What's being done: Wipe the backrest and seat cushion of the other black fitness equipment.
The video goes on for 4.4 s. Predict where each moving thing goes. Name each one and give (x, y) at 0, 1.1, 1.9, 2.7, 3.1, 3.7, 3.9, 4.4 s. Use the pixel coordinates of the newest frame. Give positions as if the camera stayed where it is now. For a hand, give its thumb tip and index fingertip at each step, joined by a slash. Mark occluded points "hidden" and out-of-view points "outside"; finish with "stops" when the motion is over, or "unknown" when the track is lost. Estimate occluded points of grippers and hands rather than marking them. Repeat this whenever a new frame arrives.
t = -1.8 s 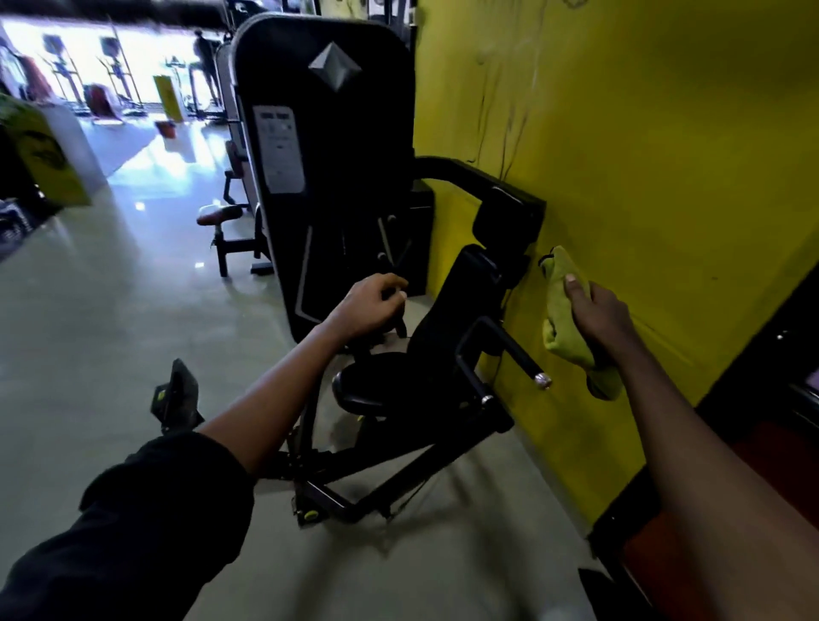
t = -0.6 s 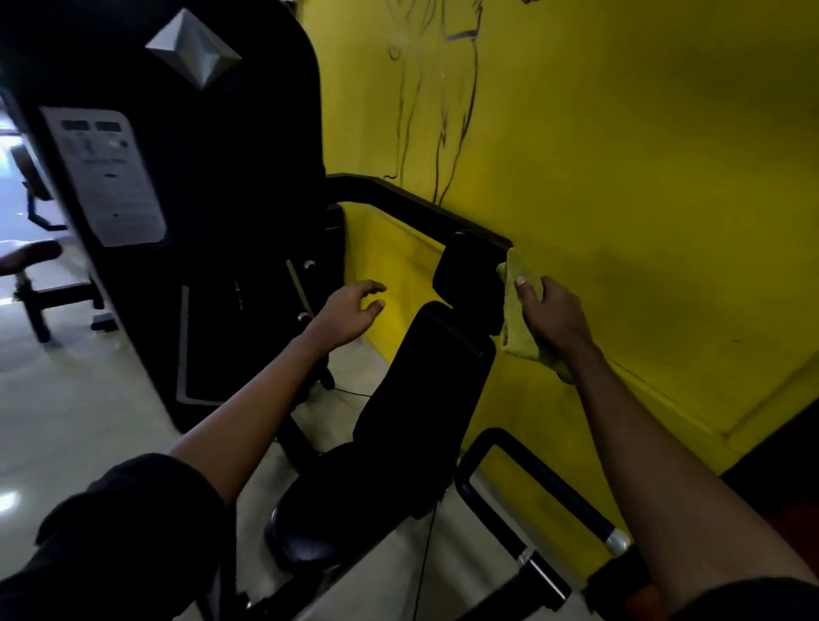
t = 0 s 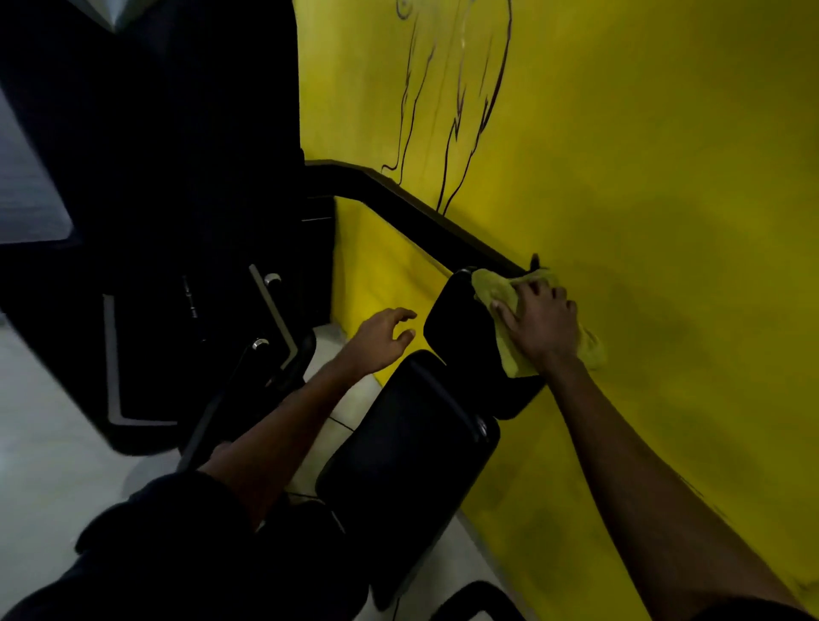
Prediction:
yellow-green towel: (527, 320) (471, 318) (497, 369) (537, 360) (512, 394) (512, 309) (492, 291) (460, 334)
left hand: (411, 332)/(413, 316) (436, 392)/(404, 354) (423, 403)/(399, 367) (445, 385)/(409, 352) (436, 389)/(410, 352) (433, 384)/(408, 354) (430, 391)/(400, 359) (406, 408)/(391, 372)
right hand: (498, 303)/(519, 288) (442, 337)/(436, 313) (462, 381)/(455, 363) (512, 368)/(558, 349) (502, 387)/(557, 384) (470, 302)/(489, 271) (445, 305)/(457, 279) (423, 368)/(432, 351)

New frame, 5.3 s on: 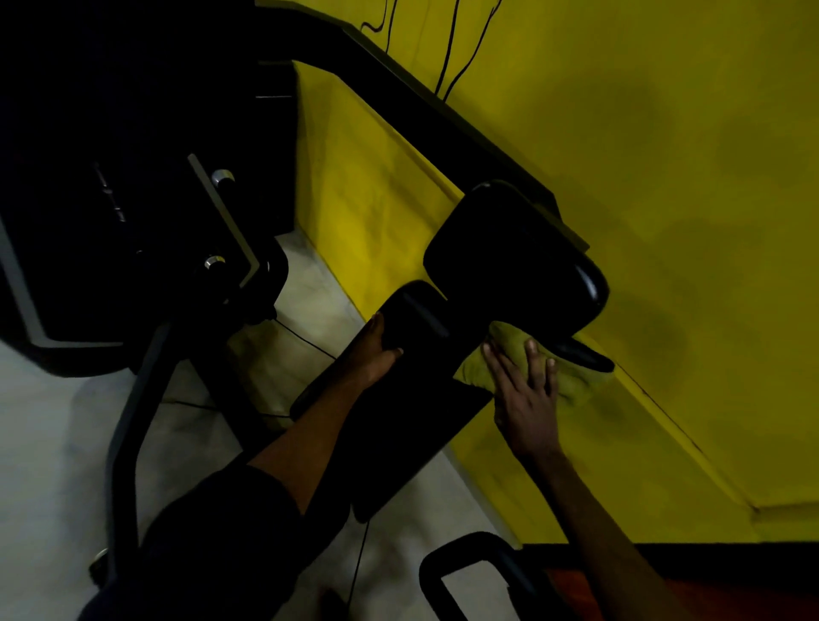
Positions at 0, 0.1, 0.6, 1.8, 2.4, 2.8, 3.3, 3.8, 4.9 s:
yellow-green towel: (527, 365) (515, 383) (476, 374) (330, 391) (309, 393) (361, 396) (358, 364) (405, 345) (447, 410)
left hand: (399, 354)/(377, 319) (395, 361)/(376, 328) (333, 423)/(323, 395) (289, 485)/(265, 456) (288, 483)/(264, 455) (295, 488)/(260, 447) (297, 497)/(263, 453) (299, 493)/(264, 451) (351, 493)/(334, 457)
right hand: (515, 392)/(496, 347) (499, 408)/(483, 364) (428, 383)/(436, 332) (313, 427)/(297, 398) (308, 425)/(306, 418) (348, 415)/(337, 398) (332, 385)/(337, 369) (373, 357)/(374, 320) (425, 436)/(410, 401)

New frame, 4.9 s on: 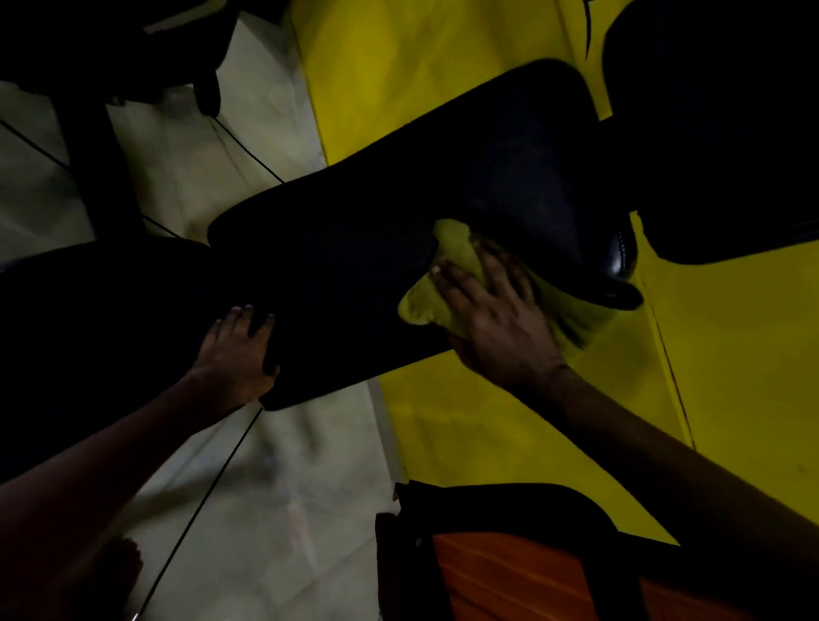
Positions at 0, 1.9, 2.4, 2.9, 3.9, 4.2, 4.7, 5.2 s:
yellow-green towel: (505, 292) (342, 354) (357, 298) (470, 274) (473, 341) (408, 357) (358, 360) (244, 342)
left hand: (280, 364)/(268, 307) (244, 385)/(213, 326) (245, 377)/(221, 323) (244, 385)/(219, 328) (318, 347)/(352, 305) (299, 333)/(330, 305) (178, 344)/(188, 301) (83, 332)/(74, 289)
right hand: (450, 318)/(449, 261) (325, 393)/(319, 380) (329, 339)/(316, 301) (416, 291)/(413, 231) (450, 352)/(409, 328) (382, 375)/(365, 355) (336, 392)/(313, 373) (200, 308)/(217, 286)

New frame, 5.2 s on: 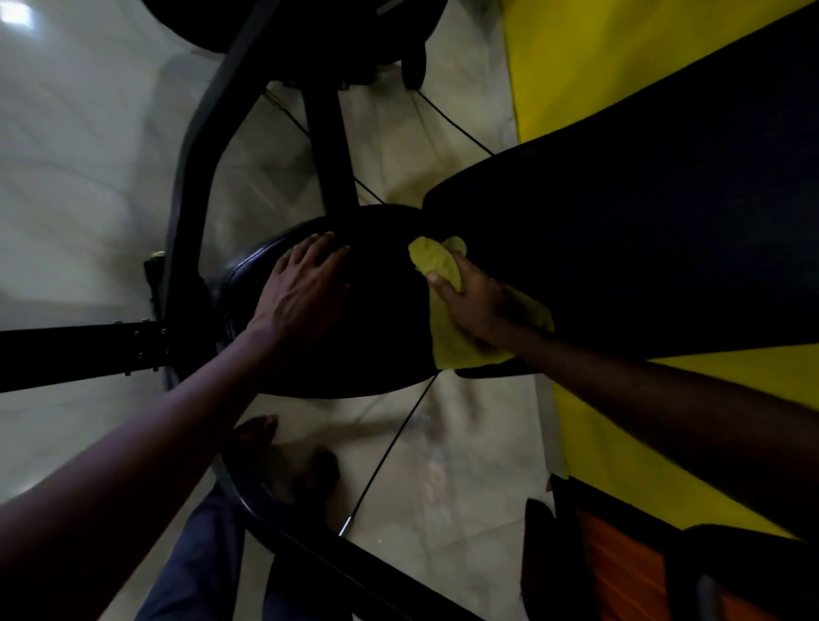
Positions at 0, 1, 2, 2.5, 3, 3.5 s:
yellow-green towel: (463, 310) (410, 246) (277, 307) (306, 369) (395, 366) (422, 357)
left hand: (349, 286)/(343, 248) (276, 290)/(261, 249) (75, 237)/(188, 276) (204, 254)/(226, 271) (255, 262)/(248, 251) (271, 256)/(260, 241)
right hand: (433, 273)/(441, 253) (368, 207)/(397, 200) (213, 340)/(211, 293) (269, 412)/(245, 368) (382, 345)/(412, 327) (431, 320)/(463, 322)

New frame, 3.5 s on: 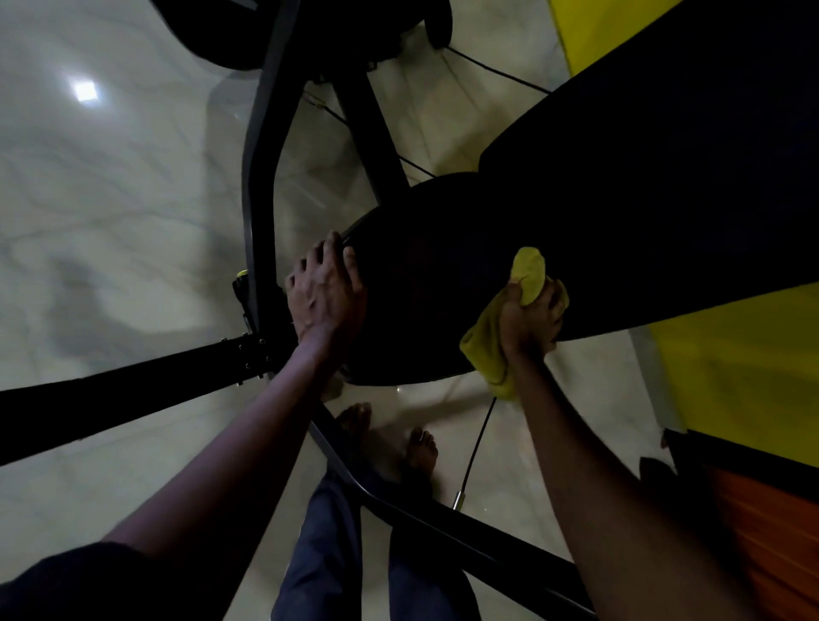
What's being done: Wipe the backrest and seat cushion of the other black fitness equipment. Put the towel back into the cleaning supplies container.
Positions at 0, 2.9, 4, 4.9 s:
yellow-green towel: (509, 327) (400, 386) outside hidden
left hand: (346, 253)/(331, 240) (283, 288)/(299, 278) unknown
right hand: (513, 287)/(547, 282) (368, 410)/(346, 356) unknown

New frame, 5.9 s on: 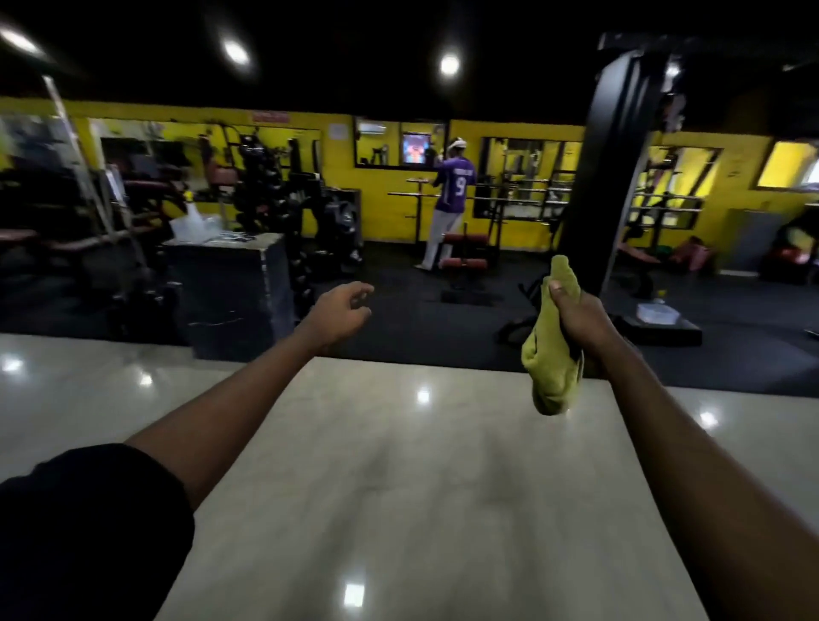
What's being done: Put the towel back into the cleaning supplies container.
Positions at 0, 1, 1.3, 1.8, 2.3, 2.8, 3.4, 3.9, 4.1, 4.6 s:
yellow-green towel: (553, 343) (302, 250) (288, 236) (264, 213) (252, 196) (227, 190) (197, 187) (193, 208) (197, 223) (198, 226)
left hand: (367, 313)/(372, 292) (173, 251)/(171, 238) (180, 238)/(176, 227) (176, 213)/(172, 203) (181, 194)/(178, 186) (164, 188)/(162, 181) (151, 190)/(151, 185) (154, 196)/(156, 192) stops
right hand: (553, 282)/(549, 297) (289, 215)/(290, 227) (277, 205)/(277, 215) (255, 186)/(254, 195) (244, 175)/(244, 182) (220, 173)/(221, 179) (192, 170)/(194, 176) (193, 194)/(199, 199) (197, 213)/(204, 218) (191, 229)/(197, 227)

